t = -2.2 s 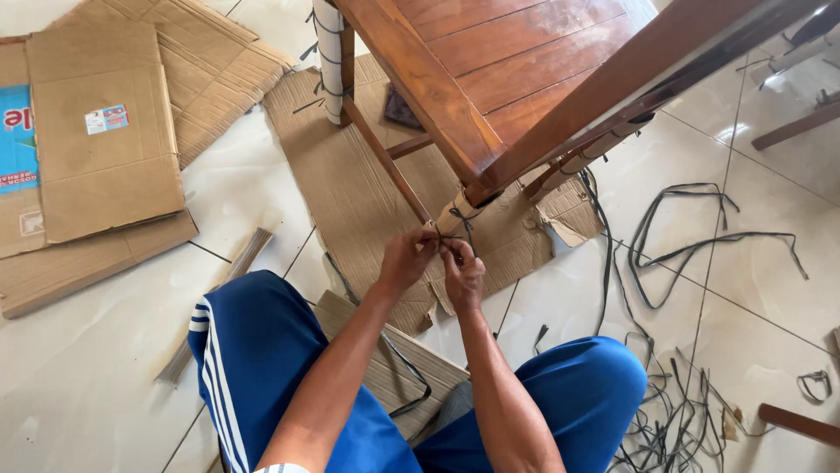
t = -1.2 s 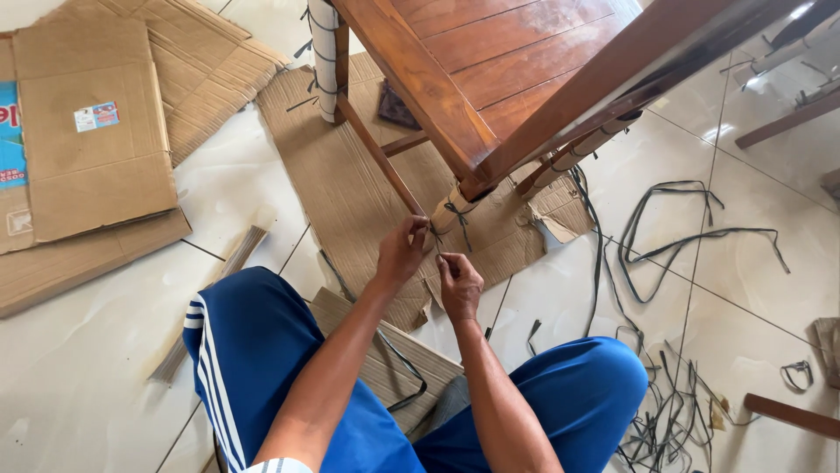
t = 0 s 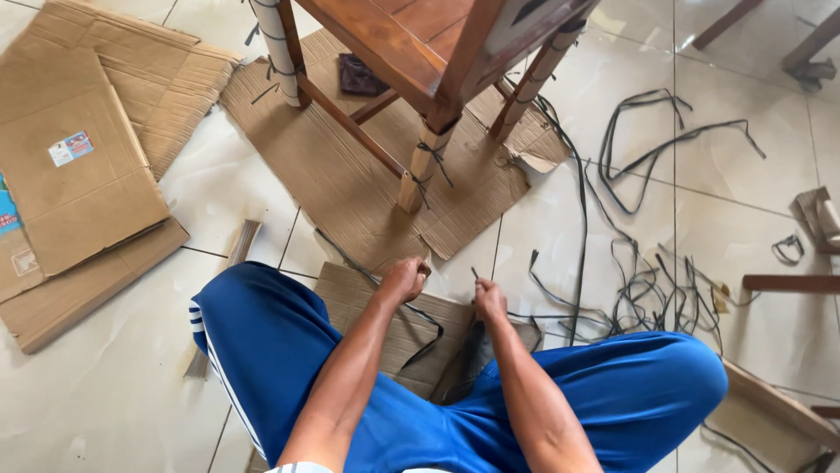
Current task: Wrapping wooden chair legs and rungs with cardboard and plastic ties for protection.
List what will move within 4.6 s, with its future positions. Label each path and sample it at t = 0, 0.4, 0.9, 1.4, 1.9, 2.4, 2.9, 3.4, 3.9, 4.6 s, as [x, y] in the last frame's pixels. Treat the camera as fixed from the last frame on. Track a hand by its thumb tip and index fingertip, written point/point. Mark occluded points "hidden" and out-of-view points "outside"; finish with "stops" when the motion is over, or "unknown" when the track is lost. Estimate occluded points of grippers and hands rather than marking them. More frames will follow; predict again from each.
short black plastic tie: [535, 276] [535, 276] [535, 276] [533, 268] [447, 243] [413, 211] [487, 195] [446, 145] [428, 146] [426, 172]
long black plastic strap: [472, 322] [460, 298] [486, 298] [486, 298] hidden hidden hidden hidden hidden hidden
left hand: [422, 278]/[425, 272] [462, 267]/[464, 259] [451, 293]/[450, 287] [447, 286]/[448, 280] [447, 244]/[444, 242] [391, 196]/[400, 198] [377, 161]/[383, 165] [401, 138]/[411, 98] [406, 143]/[407, 143] [419, 177]/[417, 181]
right hand: [476, 286]/[473, 283] [497, 251]/[492, 239] [508, 288]/[516, 285] [531, 289]/[532, 281] [451, 256]/[443, 250] [430, 222]/[432, 235] [518, 192]/[529, 196] [449, 141]/[455, 139] [448, 140]/[452, 148] [433, 195]/[439, 202]

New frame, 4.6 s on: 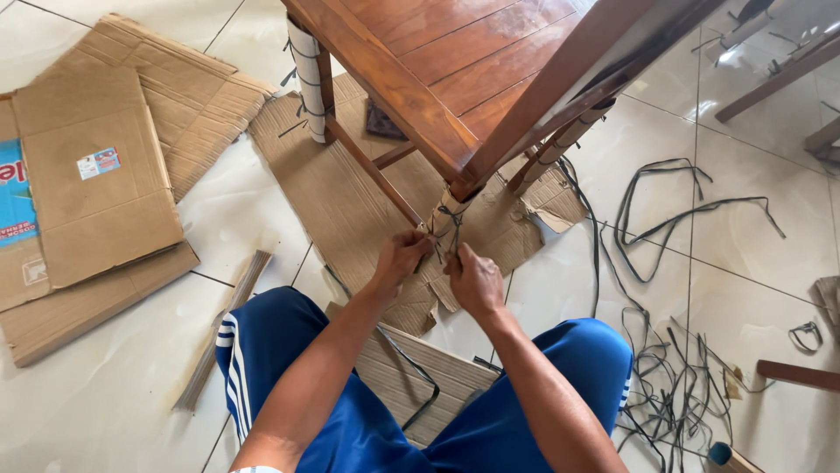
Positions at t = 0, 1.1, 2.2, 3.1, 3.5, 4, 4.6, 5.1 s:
left hand: [437, 241]/[435, 243] [440, 254]/[440, 249] [413, 215]/[433, 229] [436, 242]/[437, 232] [433, 240]/[432, 238] [423, 232]/[422, 231] [425, 241]/[425, 240] [437, 239]/[434, 238]
right hand: [449, 259]/[454, 265] [438, 236]/[443, 238] [442, 240]/[437, 235] [444, 241]/[441, 235] [449, 245]/[448, 235] [464, 234]/[466, 228] [451, 238]/[451, 233] [442, 239]/[440, 232]

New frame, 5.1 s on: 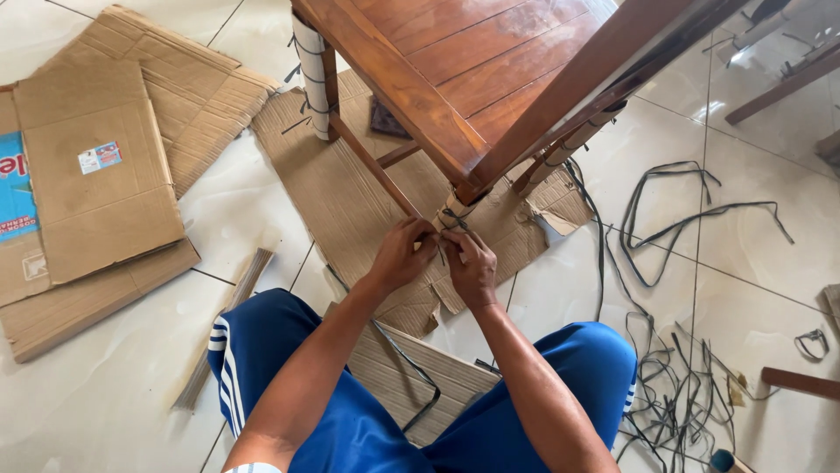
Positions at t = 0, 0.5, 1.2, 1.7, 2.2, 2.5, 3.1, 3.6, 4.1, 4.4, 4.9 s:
left hand: [438, 240]/[435, 238] [446, 230]/[441, 235] [444, 228]/[445, 238] [439, 226]/[441, 236] [441, 233]/[440, 237] [427, 233]/[434, 228] [436, 233]/[438, 226] [436, 232]/[437, 228] [435, 251]/[440, 245] [418, 251]/[426, 243] [413, 251]/[419, 244]
right hand: [443, 240]/[441, 232] [446, 239]/[448, 236] [444, 244]/[445, 245] [448, 237]/[449, 237] [447, 242]/[442, 236] [447, 242]/[443, 236] [455, 243]/[458, 240] [463, 243]/[462, 245] [493, 224]/[491, 221] [518, 219]/[516, 218] [535, 208]/[532, 205]

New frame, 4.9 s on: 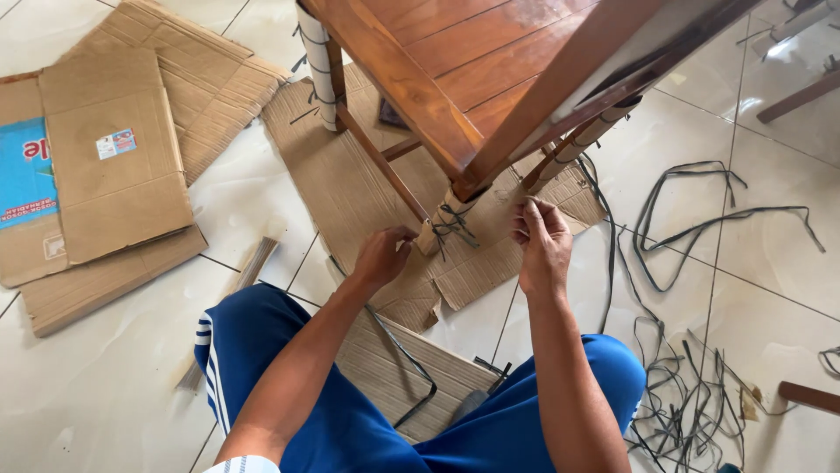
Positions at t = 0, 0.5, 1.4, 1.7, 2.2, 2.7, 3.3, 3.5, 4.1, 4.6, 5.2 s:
left hand: [409, 245]/[415, 238] [418, 259]/[421, 256] [398, 238]/[396, 227] [405, 238]/[398, 246] [429, 258]/[424, 268] [422, 267]/[417, 271] [390, 314]/[387, 314] [397, 344]/[397, 335] [413, 361]/[413, 351] [428, 346]/[430, 341] [426, 338]/[432, 333]
right hand: [530, 206]/[528, 202] [568, 192]/[563, 186] [568, 165]/[564, 155] [542, 141]/[538, 134] [571, 168]/[570, 167] [584, 163]/[586, 169] [577, 213]/[576, 213] [579, 273]/[582, 275] [624, 379]/[623, 378] [626, 384]/[640, 388] [670, 368]/[745, 379]

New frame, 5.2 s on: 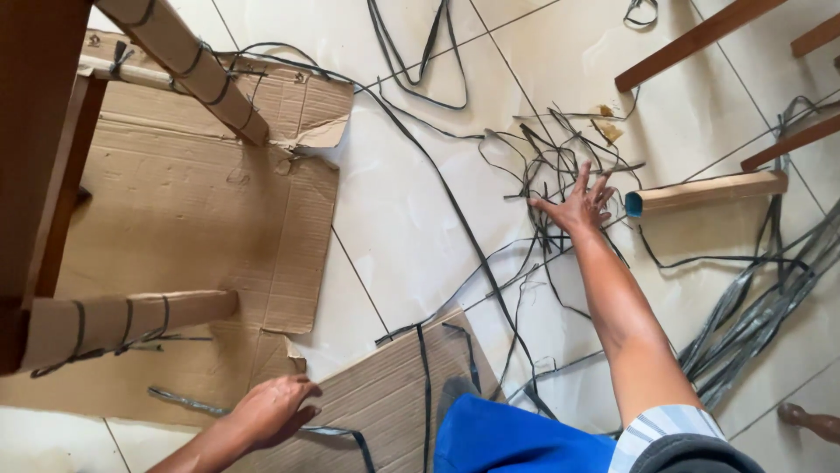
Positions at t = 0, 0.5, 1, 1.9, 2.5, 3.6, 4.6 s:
tangled bunch of black ties: [562, 164] [554, 151] [558, 159] [551, 188] [351, 226] [315, 295] [315, 295]
left hand: [310, 411]/[313, 396] [294, 427]/[295, 413] [278, 432]/[275, 423] [227, 442]/[227, 422] [219, 439]/[228, 417] [262, 436]/[269, 421] [203, 379]/[216, 378]
right hand: [530, 203]/[588, 159] [548, 122]/[590, 98] [562, 131]/[580, 137] [560, 180]/[568, 178] [344, 212]/[355, 204] [324, 288]/[316, 280] [228, 337]/[208, 338]

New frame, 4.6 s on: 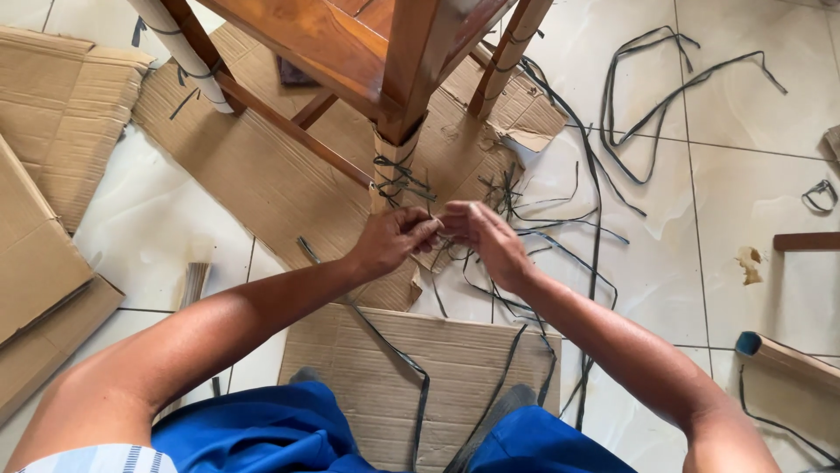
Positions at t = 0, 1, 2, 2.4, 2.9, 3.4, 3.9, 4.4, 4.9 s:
short black plastic tie: [434, 256] [415, 277] [381, 214] [391, 227] [404, 242] [389, 251] [392, 254] stops
left hand: [433, 226]/[435, 233] [408, 262]/[407, 260] [382, 221]/[379, 221] [390, 230]/[391, 222] [395, 232]/[390, 219] [390, 234]/[396, 232] [399, 250]/[399, 241] [400, 259]/[400, 256] [399, 262]/[403, 256]
right hand: [471, 204]/[446, 202] [424, 267]/[414, 260] [403, 202]/[395, 196] [447, 212]/[453, 220] [419, 264]/[414, 258] [394, 285]/[395, 277] [405, 268]/[398, 257] [389, 283]/[390, 280] [387, 237]/[391, 236]

